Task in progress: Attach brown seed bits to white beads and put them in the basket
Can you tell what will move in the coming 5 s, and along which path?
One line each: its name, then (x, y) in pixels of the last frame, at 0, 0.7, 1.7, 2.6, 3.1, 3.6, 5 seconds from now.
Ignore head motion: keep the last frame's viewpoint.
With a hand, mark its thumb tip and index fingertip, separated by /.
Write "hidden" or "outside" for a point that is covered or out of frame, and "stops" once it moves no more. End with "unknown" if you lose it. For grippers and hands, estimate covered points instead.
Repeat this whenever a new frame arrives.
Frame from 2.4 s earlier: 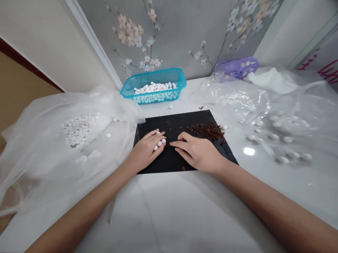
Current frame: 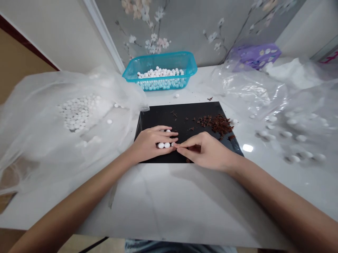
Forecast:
white bead: (173, 144) (182, 130) stops
white bead: (167, 145) (166, 140) (171, 143) (168, 126) (267, 139) hidden hidden
left hand: (175, 147)/(179, 141) (172, 144)/(177, 133) (173, 147)/(180, 139) (167, 127)/(168, 126) (274, 143)/(268, 144) (226, 129)/(229, 122) (178, 158)/(185, 148)
right hand: (178, 150)/(182, 161) (199, 128)/(192, 123) (178, 143)/(181, 146) (177, 141)/(180, 143) unknown

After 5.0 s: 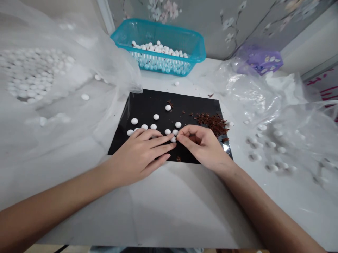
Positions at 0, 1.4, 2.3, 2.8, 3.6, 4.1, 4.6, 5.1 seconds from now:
white bead: (173, 139) (173, 140) (171, 136) (165, 129) stops
white bead: hidden hidden hidden (147, 144) (161, 149) (160, 150) (160, 150) (155, 136)
left hand: (168, 156)/(176, 146) (165, 155)/(174, 147) (160, 152)/(171, 146) (149, 145)/(147, 138) (163, 151)/(155, 151) (162, 151)/(154, 153) (161, 152)/(153, 153) (155, 137)/(154, 133)
right hand: (177, 136)/(179, 142) (175, 137)/(179, 142) (190, 137)/(189, 137) (185, 129)/(183, 132) (168, 149)/(167, 152) (170, 157)/(164, 159) (162, 158)/(162, 161) (205, 140)/(203, 135)

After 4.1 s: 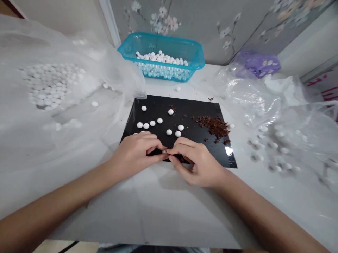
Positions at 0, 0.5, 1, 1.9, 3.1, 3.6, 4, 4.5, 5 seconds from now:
white bead: (165, 151) (165, 151) (160, 138) (171, 141) stops
white bead: hidden hidden (151, 137) (172, 152) (169, 147) stops
left hand: (167, 152)/(159, 154) (165, 153)/(158, 154) (160, 139)/(159, 135) (168, 152)/(174, 149) (171, 149)/(167, 139) (171, 150)/(165, 141) stops
right hand: (175, 158)/(169, 160) (167, 159)/(167, 161) (207, 141)/(206, 136) (206, 128)/(204, 129) (179, 153)/(170, 156) (180, 151)/(173, 154) (180, 153)/(171, 156) (181, 151)/(172, 150) (181, 152)/(173, 152)

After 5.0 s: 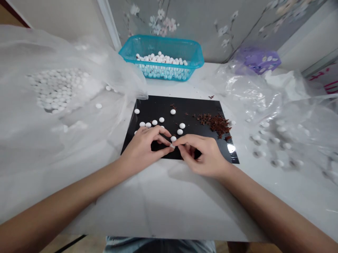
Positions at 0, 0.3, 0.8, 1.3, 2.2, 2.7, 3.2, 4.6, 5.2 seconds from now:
white bead: (172, 146) (172, 146) (172, 147) (172, 145) (166, 139) hidden hidden hidden hidden
white bead: hidden hidden hidden hidden hidden (143, 144) (172, 139) (176, 148) (171, 141)
left hand: (172, 147)/(168, 140) (173, 148)/(169, 141) (175, 148)/(169, 141) (174, 147)/(168, 141) (167, 141)/(170, 140) (151, 128)/(152, 125) (167, 143)/(171, 133) (176, 154)/(178, 149) (172, 147)/(175, 136)
right hand: (183, 149)/(175, 149) (184, 152)/(174, 151) (184, 153)/(173, 153) (185, 145)/(177, 144) (189, 134)/(182, 122) (190, 130)/(183, 121) (179, 142)/(177, 141) (191, 126)/(192, 125) (180, 137)/(178, 142)

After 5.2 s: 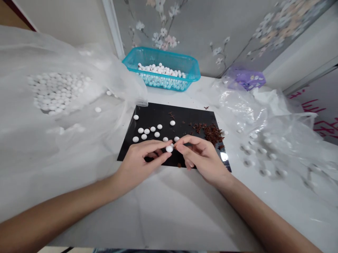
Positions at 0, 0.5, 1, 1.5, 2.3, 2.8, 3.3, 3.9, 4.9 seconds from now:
white bead: (169, 148) (169, 151) (170, 154) (168, 148) (162, 145) hidden hidden hidden hidden
white bead: hidden hidden hidden hidden (140, 154) (164, 156) (166, 159) (168, 159) (161, 151)
left hand: (170, 154)/(173, 143) (170, 156)/(176, 147) (169, 159)/(176, 150) (166, 153)/(171, 145) (146, 159)/(142, 154) (168, 161)/(166, 152) (168, 164)/(165, 156) (169, 166)/(155, 165) (161, 153)/(159, 150)
right hand: (179, 145)/(176, 149) (176, 146)/(175, 152) (175, 152)/(181, 148) (195, 132)/(196, 127) (194, 134)/(191, 137) (172, 152)/(174, 159) (168, 157)/(172, 163) (168, 157)/(168, 158) (199, 133)/(198, 131)

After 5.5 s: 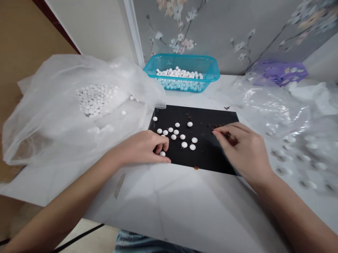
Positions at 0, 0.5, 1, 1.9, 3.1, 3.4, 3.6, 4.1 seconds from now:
white bead: (163, 153) (181, 157) (181, 155) (181, 154) (182, 146) (182, 157) stops
left hand: (169, 161)/(162, 156) (183, 161)/(182, 152) (186, 160)/(178, 149) (186, 160)/(176, 154) (181, 150)/(179, 147) (182, 160)/(181, 158) stops
right hand: (218, 132)/(215, 135) (191, 156)/(187, 157) (191, 160)/(184, 159) (192, 165)/(185, 166) (196, 147)/(194, 153) (191, 157)/(193, 164) (190, 157)/(190, 164) (187, 156)/(187, 161)

